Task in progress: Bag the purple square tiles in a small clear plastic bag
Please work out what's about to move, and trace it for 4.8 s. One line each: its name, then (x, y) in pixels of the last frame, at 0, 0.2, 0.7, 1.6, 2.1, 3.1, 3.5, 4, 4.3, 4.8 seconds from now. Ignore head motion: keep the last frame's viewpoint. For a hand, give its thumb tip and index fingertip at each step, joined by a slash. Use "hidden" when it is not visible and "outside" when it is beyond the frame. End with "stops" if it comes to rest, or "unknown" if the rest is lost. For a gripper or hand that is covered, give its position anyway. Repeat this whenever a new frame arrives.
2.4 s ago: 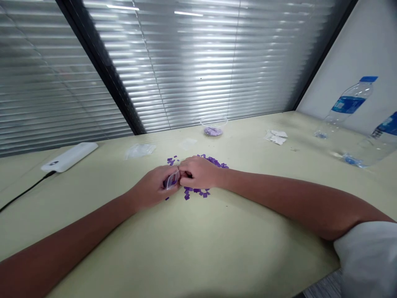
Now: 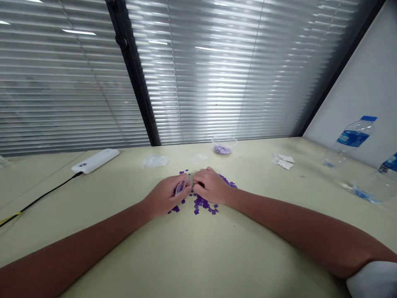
small clear plastic bag: (182, 187) (181, 187) (184, 190) (169, 183) (174, 178) (181, 170) (181, 162) (178, 173) stops
pile of purple square tiles: (204, 204) (204, 204) (204, 204) (204, 204) (204, 204) (190, 199) (180, 206) stops
left hand: (191, 187)/(185, 191) (190, 189)/(184, 192) (191, 194)/(185, 191) (177, 192)/(173, 186) unknown
right hand: (195, 185)/(201, 189) (194, 183)/(201, 190) (193, 188)/(199, 194) (230, 128)/(228, 142) (203, 181)/(207, 182) (190, 170)/(184, 172) (202, 155)/(196, 165) (202, 162)/(206, 175) (201, 163)/(213, 173) (197, 186)/(208, 191)

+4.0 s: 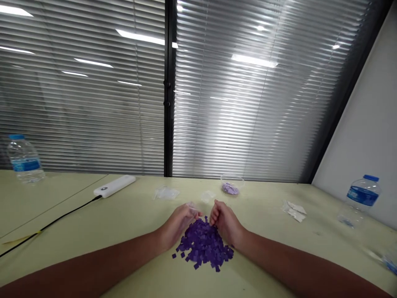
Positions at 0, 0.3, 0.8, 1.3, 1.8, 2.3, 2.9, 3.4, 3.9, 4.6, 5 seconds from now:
small clear plastic bag: (192, 209) (192, 208) (190, 209) (191, 209) (193, 210) (195, 209) (190, 214) (194, 209) (200, 215) (203, 225) (204, 225)
left hand: (196, 215)/(196, 218) (195, 212)/(199, 211) (193, 208)/(201, 212) (198, 217)/(194, 217) (203, 218)/(196, 218) (202, 213)/(197, 216) (201, 211)/(203, 218) (199, 203)/(202, 213) (206, 217)/(200, 222) (212, 237)/(203, 230) (212, 236)/(202, 230)
right hand: (216, 202)/(218, 216) (214, 203)/(224, 215) (208, 228)/(219, 235) (206, 239)/(213, 239) (208, 237)/(210, 238) (208, 235)/(205, 234) (200, 245)/(204, 235) (202, 237)/(205, 234) (208, 236)/(206, 236) (213, 220)/(211, 224) (215, 219)/(212, 223)

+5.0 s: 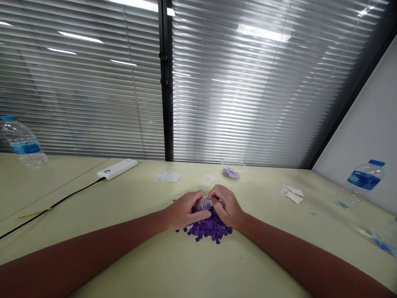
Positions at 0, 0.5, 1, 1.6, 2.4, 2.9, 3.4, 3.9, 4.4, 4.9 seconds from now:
small clear plastic bag: (203, 204) (198, 200) (200, 197) (201, 203) (198, 197) (199, 200) (199, 202) stops
left hand: (211, 214)/(202, 209) (209, 204)/(201, 204) (208, 200)/(201, 205) (211, 214)/(203, 209) (208, 202)/(202, 201) (209, 208)/(202, 205) (209, 212)/(201, 207) (211, 215)/(203, 208) stops
right hand: (214, 199)/(211, 202) (208, 214)/(210, 213) (210, 208)/(211, 208) (211, 205)/(210, 204) (206, 209)/(208, 210) (206, 211)/(206, 211) (202, 211)/(209, 212) (204, 213)/(212, 212) stops

